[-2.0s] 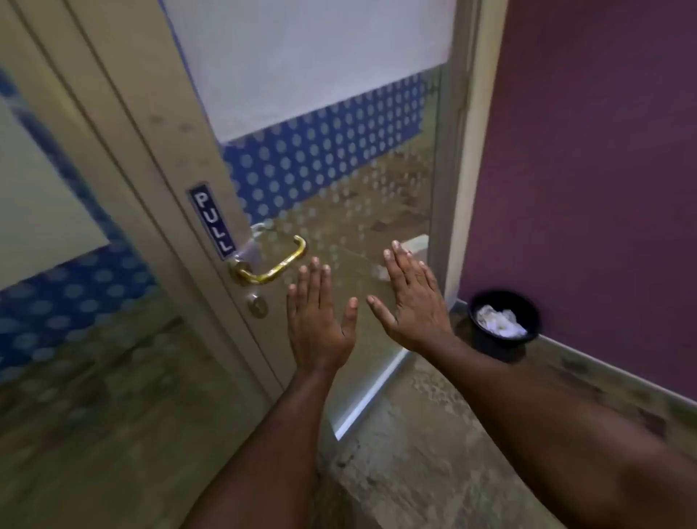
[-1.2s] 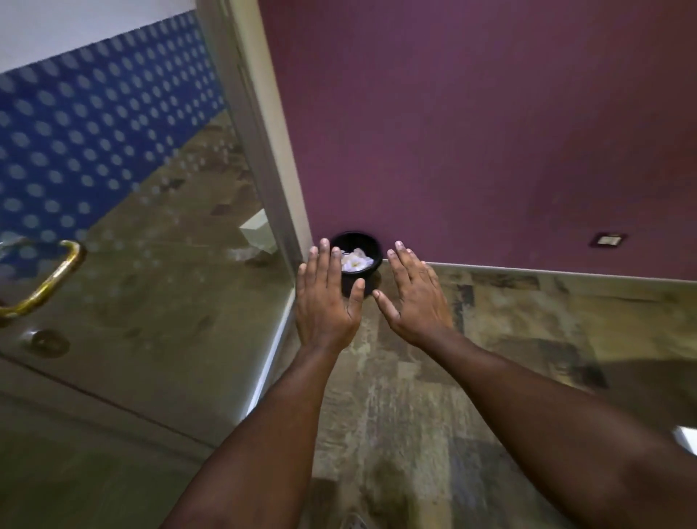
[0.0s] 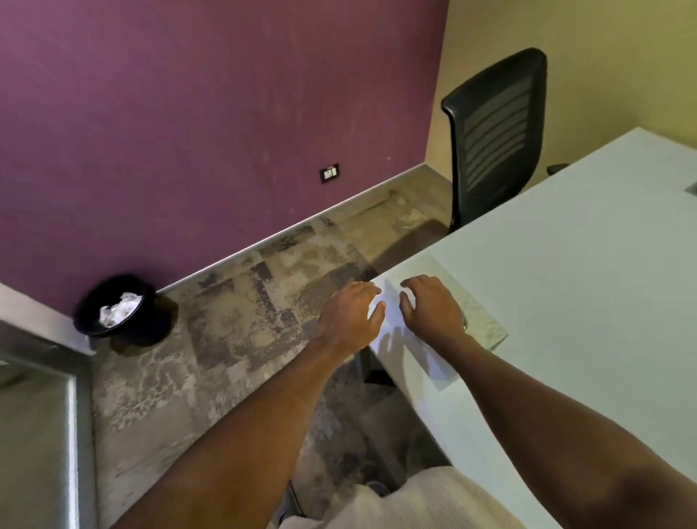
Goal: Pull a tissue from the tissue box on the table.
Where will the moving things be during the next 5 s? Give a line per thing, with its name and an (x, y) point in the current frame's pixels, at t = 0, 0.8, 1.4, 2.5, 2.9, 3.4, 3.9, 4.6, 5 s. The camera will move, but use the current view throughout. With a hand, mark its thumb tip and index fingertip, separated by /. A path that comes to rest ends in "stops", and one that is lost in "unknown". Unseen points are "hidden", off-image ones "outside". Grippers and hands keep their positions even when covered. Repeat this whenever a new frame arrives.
left hand: (382, 302)/(375, 292) (429, 317)/(417, 281) stops
right hand: (404, 294)/(406, 285) (434, 307)/(439, 310) (427, 286)/(430, 270) (426, 297)/(435, 292) (427, 299)/(436, 294) (427, 295)/(434, 290) (436, 300)/(443, 296) (450, 282)/(447, 285) (455, 270)/(449, 271)

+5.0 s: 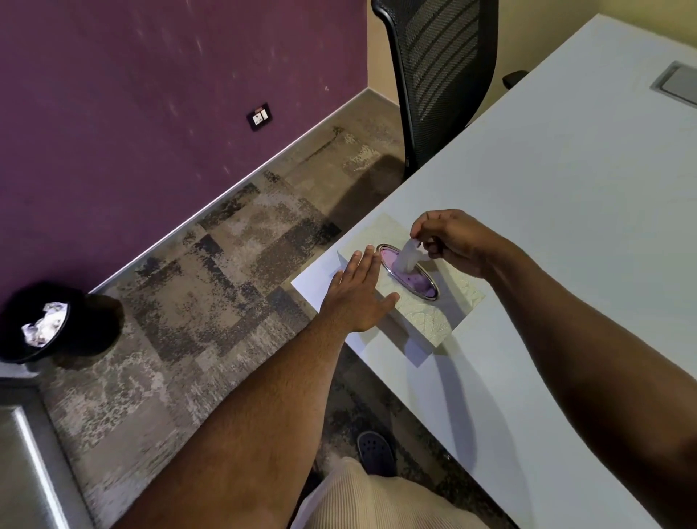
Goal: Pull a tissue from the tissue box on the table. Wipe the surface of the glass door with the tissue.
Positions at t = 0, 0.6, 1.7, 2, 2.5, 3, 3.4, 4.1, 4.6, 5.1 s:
white paper tissue: (407, 256) (419, 220) (5, 477) outside outside hidden hidden hidden hidden hidden
left hand: (395, 292)/(375, 251) (396, 291)/(376, 250) outside outside outside unknown
right hand: (419, 235)/(412, 240) (426, 191)/(441, 185) outside outside outside unknown

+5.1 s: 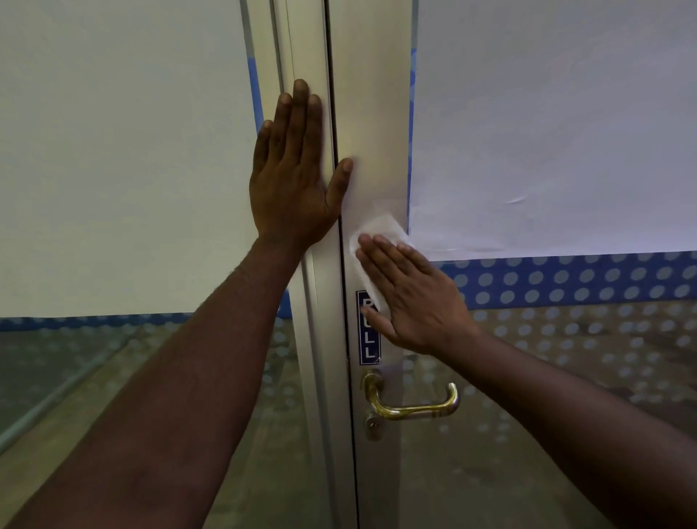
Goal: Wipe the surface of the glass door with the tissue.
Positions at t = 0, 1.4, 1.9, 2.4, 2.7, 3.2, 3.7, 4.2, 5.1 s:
white paper tissue: (377, 242) (376, 256) (383, 260) (384, 256) (390, 316) (391, 335) (392, 302) (385, 241) (385, 250)
right hand: (362, 303)/(366, 245) (343, 318)/(365, 254) (358, 321)/(377, 259) (359, 308)/(384, 250) (362, 369)/(381, 311) (375, 379)/(380, 330) (377, 348)/(383, 298) (366, 285)/(374, 240) (383, 288)/(378, 248)

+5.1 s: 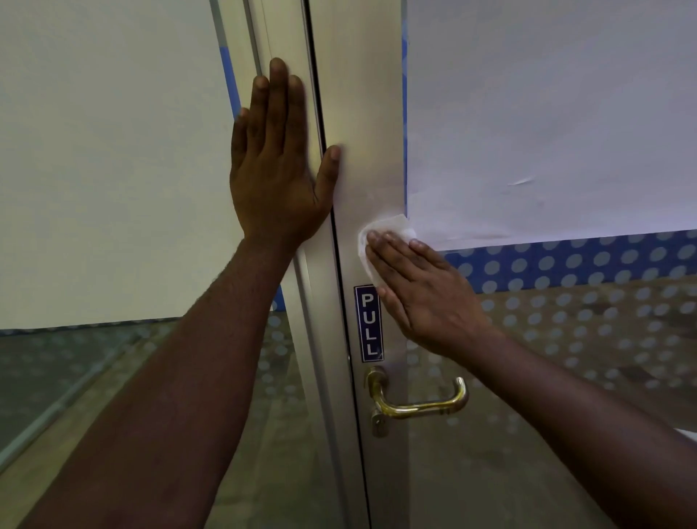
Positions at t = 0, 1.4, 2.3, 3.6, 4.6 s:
white paper tissue: (383, 241) (400, 341) (392, 301) (398, 286) (379, 335)
left hand: (329, 139)/(283, 78) (328, 137)/(279, 79) (328, 141)/(279, 84) (332, 167)/(286, 114) (331, 170)/(284, 117)
right hand: (382, 282)/(375, 240) (433, 370)/(389, 342) (410, 337)/(384, 297) (418, 316)/(387, 294) (413, 373)/(372, 353)

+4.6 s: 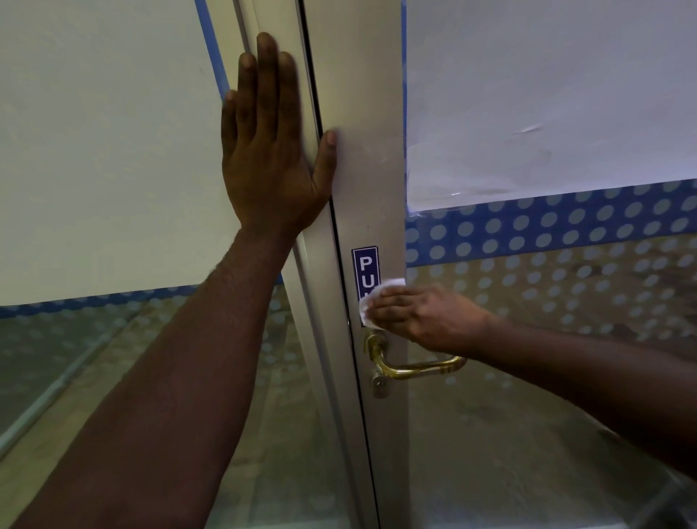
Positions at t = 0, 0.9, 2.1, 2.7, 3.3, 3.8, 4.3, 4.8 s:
white paper tissue: (378, 300) (406, 306) (405, 315) (406, 265) (400, 290) (394, 296) (394, 272) (365, 297)
right hand: (412, 335)/(371, 317) (446, 334)/(401, 321) (447, 330)/(397, 322) (442, 291)/(395, 270) (438, 323)/(389, 303) (445, 323)/(390, 304) (438, 306)/(390, 280) (399, 318)/(352, 299)

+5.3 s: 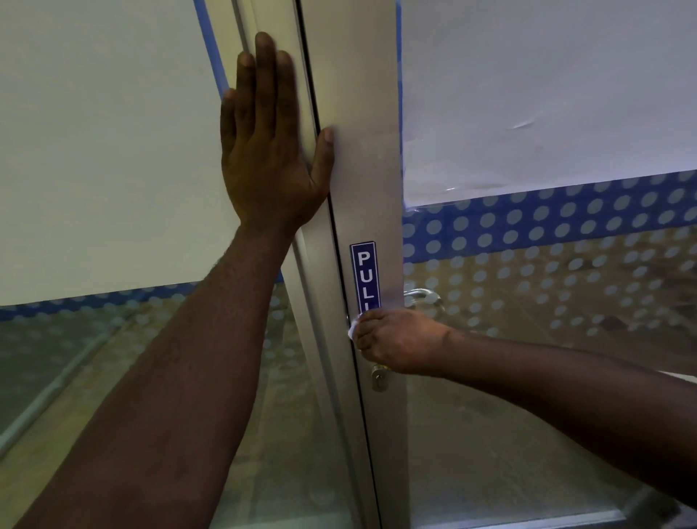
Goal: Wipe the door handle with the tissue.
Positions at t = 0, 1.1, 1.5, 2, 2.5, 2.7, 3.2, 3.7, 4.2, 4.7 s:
white paper tissue: (355, 330) (355, 330) (380, 311) (383, 349) hidden hidden hidden (369, 335) (369, 338) hidden
left hand: (322, 118)/(267, 57) (320, 117)/(266, 56) (321, 116)/(267, 58) (320, 116)/(267, 58) (321, 115)/(269, 56) (322, 119)/(274, 57) (322, 121)/(282, 57) stops
right hand: (398, 338)/(360, 334) (377, 360)/(365, 339) (406, 325)/(376, 305) (385, 340)/(386, 350) (385, 341)/(377, 339) (379, 343)/(370, 349) (376, 338)/(378, 339) (373, 325)/(385, 327) (378, 343)/(382, 338) (375, 352)/(381, 345)

